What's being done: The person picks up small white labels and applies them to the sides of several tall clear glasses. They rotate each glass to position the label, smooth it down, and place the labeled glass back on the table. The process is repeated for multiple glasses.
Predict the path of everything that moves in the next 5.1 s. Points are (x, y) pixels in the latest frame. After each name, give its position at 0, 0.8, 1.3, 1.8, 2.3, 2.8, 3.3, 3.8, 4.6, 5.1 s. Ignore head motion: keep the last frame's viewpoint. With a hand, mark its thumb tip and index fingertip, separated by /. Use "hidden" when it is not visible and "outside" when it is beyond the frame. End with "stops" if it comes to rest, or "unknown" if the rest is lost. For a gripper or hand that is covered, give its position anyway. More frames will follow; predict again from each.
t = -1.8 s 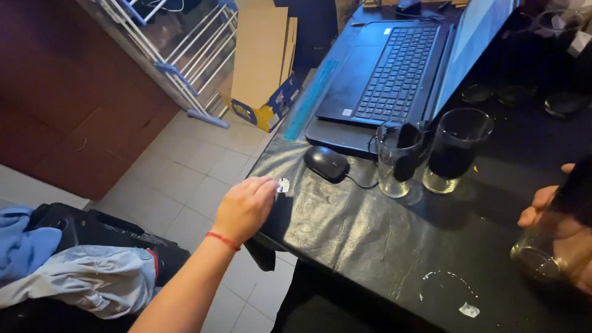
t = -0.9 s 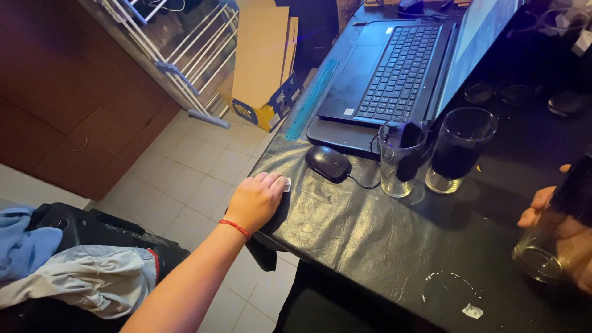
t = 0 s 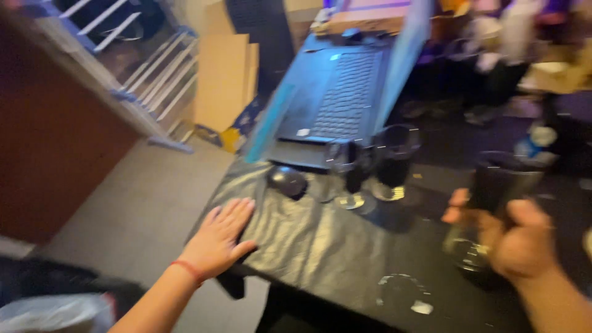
tall clear glass with black band: (490, 211) (321, 210) (304, 197) (300, 192) stops
tall clear glass with black panel: hidden (493, 79) (493, 79) (493, 79) (506, 83) (532, 170) (513, 195) (505, 168) (513, 166) (516, 165)
small white barcode label: hidden (481, 58) (481, 58) (481, 58) (493, 56) (546, 135) (517, 161) (498, 153) (504, 147) hidden
right hand: (506, 204)/(471, 189) (306, 226)/(324, 187) (297, 231)/(327, 187) (466, 140)/(497, 115) (477, 99)/(534, 81) (539, 160)/(480, 172) (513, 185)/(503, 170) (519, 191)/(485, 180) (521, 196)/(487, 180) (524, 193)/(491, 178)

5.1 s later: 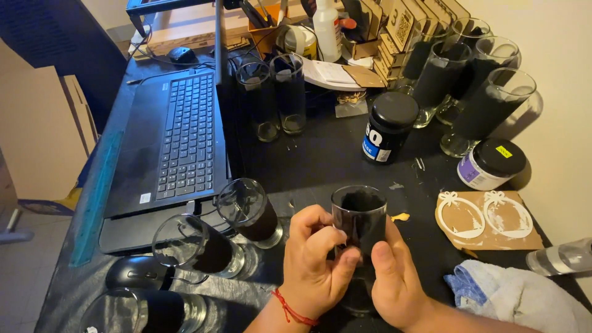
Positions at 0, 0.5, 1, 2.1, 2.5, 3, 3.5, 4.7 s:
tall clear glass with black panel: (359, 240) (357, 243) (356, 244) (356, 245) (355, 245) (387, 226) (376, 229) (367, 228)
small white barcode label: hidden hidden hidden hidden hidden (355, 230) (342, 229) (349, 245)
left hand: (351, 252)/(340, 237) (351, 254)/(338, 236) (351, 252)/(337, 240) (352, 257)/(340, 242) (350, 251)/(337, 246) (352, 238)/(352, 233) (348, 234)/(352, 226) (336, 244)/(335, 254)
right hand: (379, 241)/(349, 218) (379, 244)/(348, 222) (378, 243)/(345, 221) (378, 245)/(347, 221) (376, 243)/(346, 219) (358, 251)/(361, 205) (349, 233)/(378, 187) (344, 258)/(352, 214)

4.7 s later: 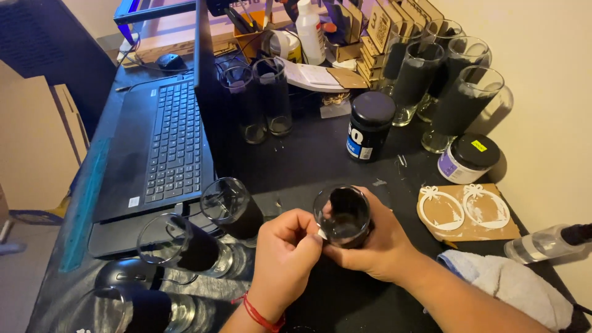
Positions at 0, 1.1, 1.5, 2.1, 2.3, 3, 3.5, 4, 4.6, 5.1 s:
tall clear glass with black panel: (342, 218) (352, 213) (351, 221) (355, 222) (353, 223) (353, 229) (356, 225) (354, 226) (361, 225) (365, 220)
small white barcode label: (322, 233) (315, 220) (315, 223) (321, 217) (320, 221) (315, 217) (316, 222) (312, 230) (313, 234) (308, 230)
left hand: (317, 236)/(315, 246) (321, 222)/(322, 233) (318, 221)/(319, 232) (329, 224)/(329, 219) (345, 233)/(330, 226) (325, 218)/(318, 224) (325, 225)/(320, 225) (324, 227)/(317, 237) (330, 234)/(322, 247) (323, 233)/(322, 243)
right hand: (324, 250)/(332, 207) (326, 239)/(334, 202) (335, 239)/(333, 202) (349, 230)/(335, 199) (341, 233)/(331, 208) (352, 233)/(330, 198) (354, 237)/(336, 196) (343, 257)/(330, 207) (354, 255)/(334, 199) (343, 250)/(343, 196)

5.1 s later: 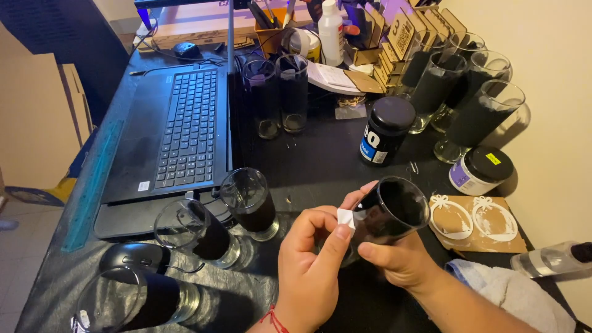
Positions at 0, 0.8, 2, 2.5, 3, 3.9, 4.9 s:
tall clear glass with black panel: (384, 218) (399, 203) hidden hidden (358, 213) (378, 245) (381, 217)
small white barcode label: (345, 218) (351, 238) outside outside outside outside hidden
left hand: (344, 227)/(341, 237) (355, 247)/(352, 241) outside/(45, 314) outside/(60, 309) (72, 322)/(60, 296) (304, 324)/(303, 321) (355, 231)/(352, 221)
right hand: (361, 246)/(362, 194) (384, 229)/(385, 178) unknown

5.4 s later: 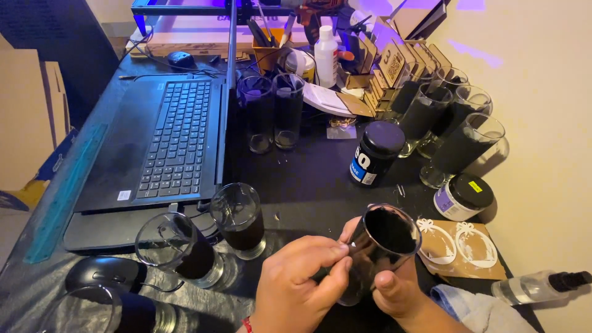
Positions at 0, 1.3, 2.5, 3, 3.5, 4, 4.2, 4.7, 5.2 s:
tall clear glass with black panel: (376, 252) (367, 258) (361, 265) (360, 269) (359, 271) (375, 263) (382, 261) (385, 259) (393, 257)
left hand: (346, 259)/(347, 253) (339, 254)/(341, 257) (330, 250)/(340, 251) (333, 253)/(342, 257) (338, 254)/(337, 265) (334, 251)/(319, 263) (340, 256)/(327, 265) (350, 255)/(330, 266) (346, 254)/(342, 255)
right hand: (382, 277)/(370, 216) (386, 264)/(350, 228) (378, 252)/(343, 234) (380, 252)/(331, 249) (387, 250)/(337, 238) (404, 242)/(352, 219) (412, 239)/(355, 243) (416, 237)/(362, 212) (423, 236)/(368, 209)

